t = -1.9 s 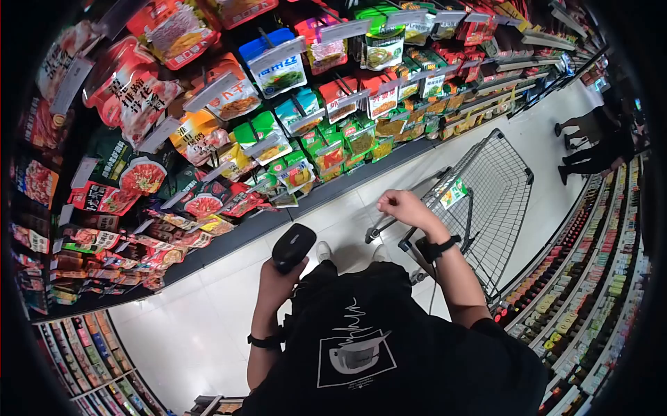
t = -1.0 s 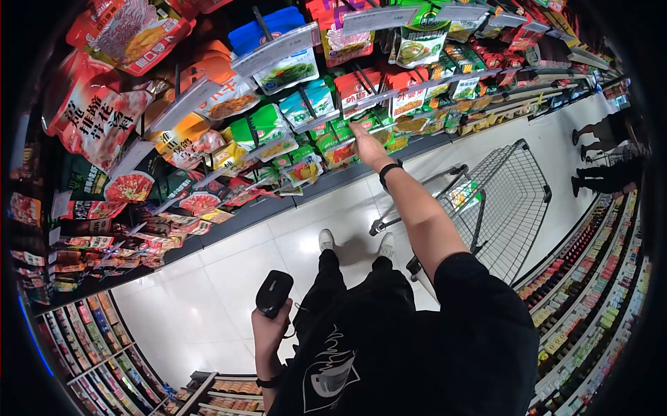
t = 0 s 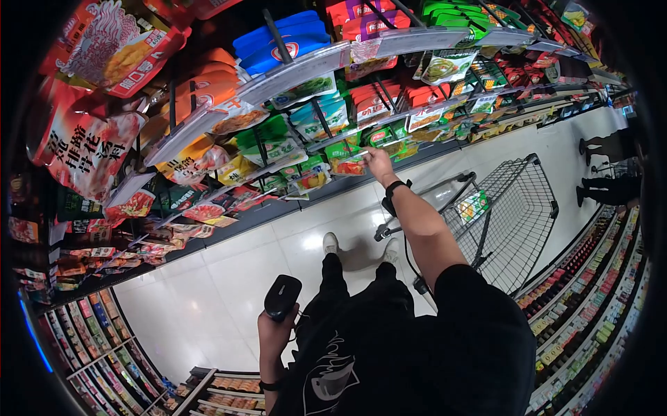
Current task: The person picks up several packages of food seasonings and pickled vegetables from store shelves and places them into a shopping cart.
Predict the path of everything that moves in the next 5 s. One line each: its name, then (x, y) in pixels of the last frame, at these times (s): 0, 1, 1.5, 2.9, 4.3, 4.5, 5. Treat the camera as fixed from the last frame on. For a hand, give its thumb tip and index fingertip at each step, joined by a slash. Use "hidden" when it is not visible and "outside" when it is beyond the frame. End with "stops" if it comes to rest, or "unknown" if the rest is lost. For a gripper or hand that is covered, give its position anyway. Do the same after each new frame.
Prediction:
black handheld barcode scanner: (281, 296) (310, 274) (338, 264) (385, 286) (399, 311) (370, 325) (319, 348)
wire shopping cart: (500, 222) (500, 222) (500, 222) (500, 222) (500, 222) (500, 222) (491, 242)
green and orange pickled vegetable packet: (347, 160) (377, 221) (475, 227) stops
left hand: (296, 307)/(294, 311) (321, 288)/(313, 291) (343, 283)/(336, 279) (393, 300)/(385, 304) (402, 327)/(396, 318) (375, 341)/(368, 333) (329, 360)/(322, 356)
right hand: (365, 154)/(359, 150) (392, 219)/(390, 217) (512, 269)/(512, 258) (497, 240)/(496, 240) (491, 302)/(495, 292) (447, 321)/(451, 309) (429, 303)/(438, 302)

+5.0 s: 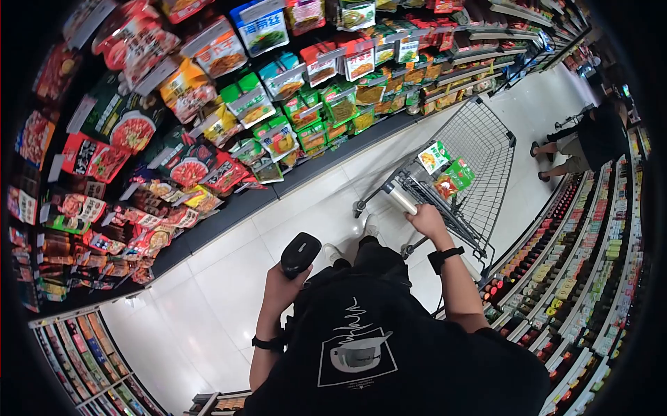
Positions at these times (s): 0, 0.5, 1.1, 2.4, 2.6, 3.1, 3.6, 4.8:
black handheld barcode scanner: (299, 255) (309, 269) (353, 306) (292, 386) (270, 393) (236, 367) (213, 336) (199, 247)
wire shopping cart: (459, 177) (459, 177) (459, 189) (446, 222) (445, 232) (447, 213) stops
left hand: (311, 267)/(304, 268) (318, 283)/(312, 279) (362, 320)/(354, 314) (304, 395)/(299, 391) (282, 400)/(279, 398) (245, 376)/(244, 377) (219, 344)/(216, 342) (206, 254)/(207, 255)
right hand: (406, 215)/(416, 216) (403, 218)/(416, 222) (408, 246)/(414, 243) (385, 294)/(395, 287) (380, 302)/(389, 297) (324, 325)/(314, 319) (284, 310)/(293, 303) (276, 241)/(279, 239)

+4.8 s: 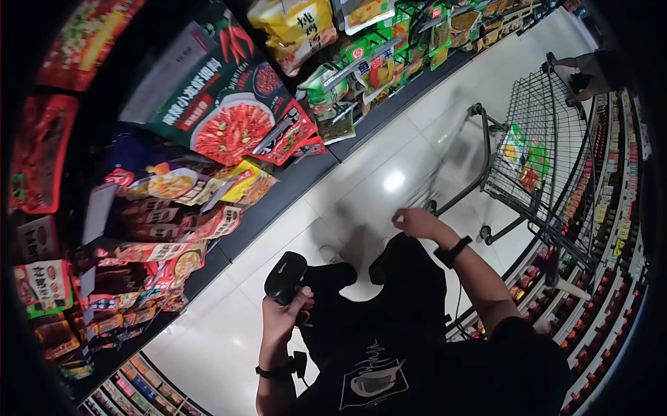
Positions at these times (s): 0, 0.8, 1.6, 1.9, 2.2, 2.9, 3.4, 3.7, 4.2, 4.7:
black handheld barcode scanner: (286, 278) (296, 237) (297, 242) (297, 239) (298, 237) (300, 228) (300, 224) (299, 221) (305, 225) (308, 294)
red crayfish seasoning packet: (310, 149) (300, 147) (283, 135) (284, 135) (286, 135) (304, 154) (311, 161) (323, 182) (369, 164) (424, 226)
left hand: (307, 288)/(305, 287) (307, 244)/(306, 238) (301, 249)/(305, 244) (301, 247)/(305, 243) (302, 246)/(307, 240) (305, 235)/(309, 230) (306, 231)/(311, 226) (302, 228)/(307, 224) (307, 230)/(312, 229) (316, 303)/(318, 298)
right hand: (396, 225)/(396, 222) (315, 151)/(321, 141) (303, 134)/(301, 133) (299, 132)/(300, 132) (293, 136)/(300, 130) (308, 151)/(307, 145) (319, 161)/(316, 155) (330, 182)/(332, 178) (410, 184)/(414, 175) (507, 253)/(507, 239)

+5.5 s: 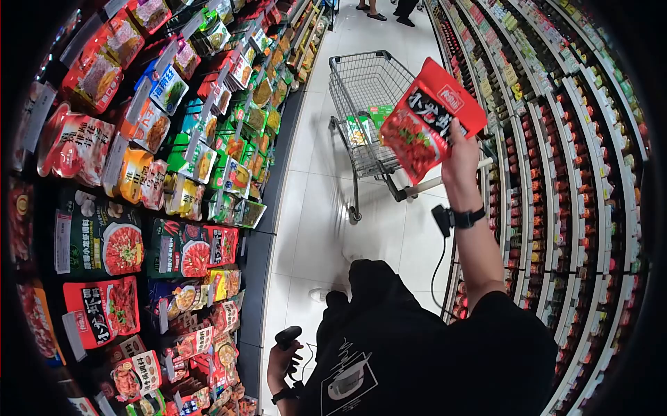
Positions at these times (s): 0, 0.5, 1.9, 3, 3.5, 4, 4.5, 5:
black handheld barcode scanner: (288, 337) (305, 333) (337, 356) (349, 408) (289, 415) outside outside outside
wire shopping cart: (375, 114) (375, 114) (391, 123) (378, 159) (357, 199) (326, 246) (314, 279) (301, 319)
red crayfish seasoning packet: (429, 120) (390, 111) (316, 242) stops
left hand: (300, 344)/(299, 346) (318, 332)/(318, 335) (353, 354)/(349, 352) (363, 410)/(359, 410) outside outside outside outside
right hand: (457, 119)/(453, 110) (398, 101)/(395, 101) (419, 208)/(415, 187) (363, 230)/(367, 219) (314, 285)/(320, 277) (293, 351)/(290, 340) (319, 372)/(327, 364) (305, 406)/(311, 401)

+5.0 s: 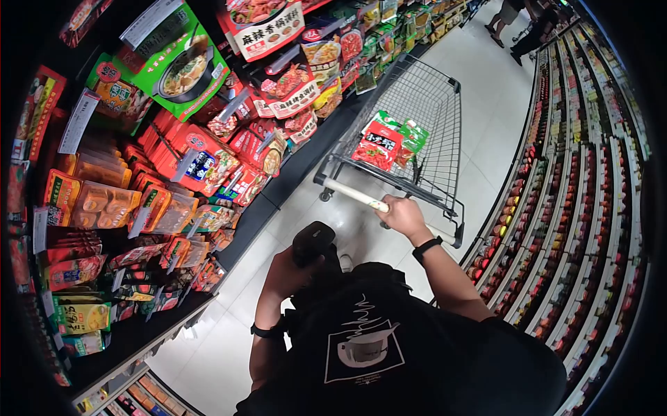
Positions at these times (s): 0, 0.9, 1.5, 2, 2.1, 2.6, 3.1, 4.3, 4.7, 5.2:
black handheld barcode scanner: (313, 243) (312, 350) (262, 413) outside outside outside (180, 412) (165, 411) (169, 410) (162, 397)
wire shopping cart: (404, 137) (393, 204) (352, 277) (326, 306) (321, 306) (302, 308) (274, 321) (233, 372) (228, 373) (318, 260)
left hand: (322, 260)/(314, 255) (323, 363)/(315, 357) outside outside outside outside outside outside/(170, 415) outside/(174, 413) (168, 404)/(168, 402)
right hand: (377, 210)/(387, 207) (362, 280)/(374, 268) (337, 308)/(348, 300) (318, 325)/(331, 317) (317, 326)/(330, 319) (302, 325)/(312, 324) (274, 337)/(283, 336) (234, 385)/(241, 382) (227, 388)/(240, 384) (212, 387)/(217, 380)

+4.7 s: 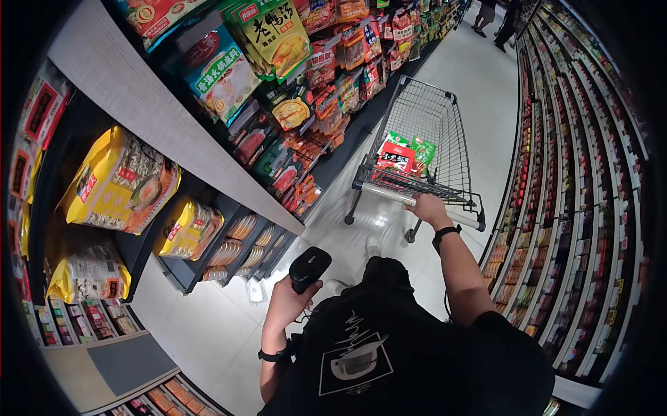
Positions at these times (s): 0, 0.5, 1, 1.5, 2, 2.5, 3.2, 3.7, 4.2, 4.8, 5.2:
black handheld barcode scanner: (308, 269) (299, 239) (308, 228) (306, 242) (320, 215) (327, 206) (324, 203) (332, 202) (315, 239) (313, 239) (318, 233)
wire shopping cart: (420, 149) (421, 145) (421, 145) (421, 145) (421, 145) (421, 145) (421, 145) (425, 120) (423, 131) (417, 137) (418, 134)
red hot pot base packet: (321, 62) (321, 62) (320, 60) (321, 57) (319, 62) (310, 56) (306, 51) (306, 51) hidden hidden hidden
left hand: (321, 285)/(313, 283) (313, 248)/(308, 253) (327, 228)/(324, 238) (326, 241)/(324, 251) (338, 214)/(338, 226) (347, 204)/(346, 215) (343, 205)/(341, 215) (347, 210)/(339, 217) (331, 246)/(322, 253) (328, 247)/(321, 252) (332, 241)/(325, 246)
right hand: (402, 209)/(415, 203) (402, 176)/(404, 173) (332, 60)/(340, 46) (324, 64)/(326, 65) (325, 72)/(324, 74) (309, 52)/(314, 54) (386, 118)/(382, 115) (433, 193)/(436, 189) (439, 200)/(442, 200) (425, 205)/(431, 207) (427, 205)/(435, 205)

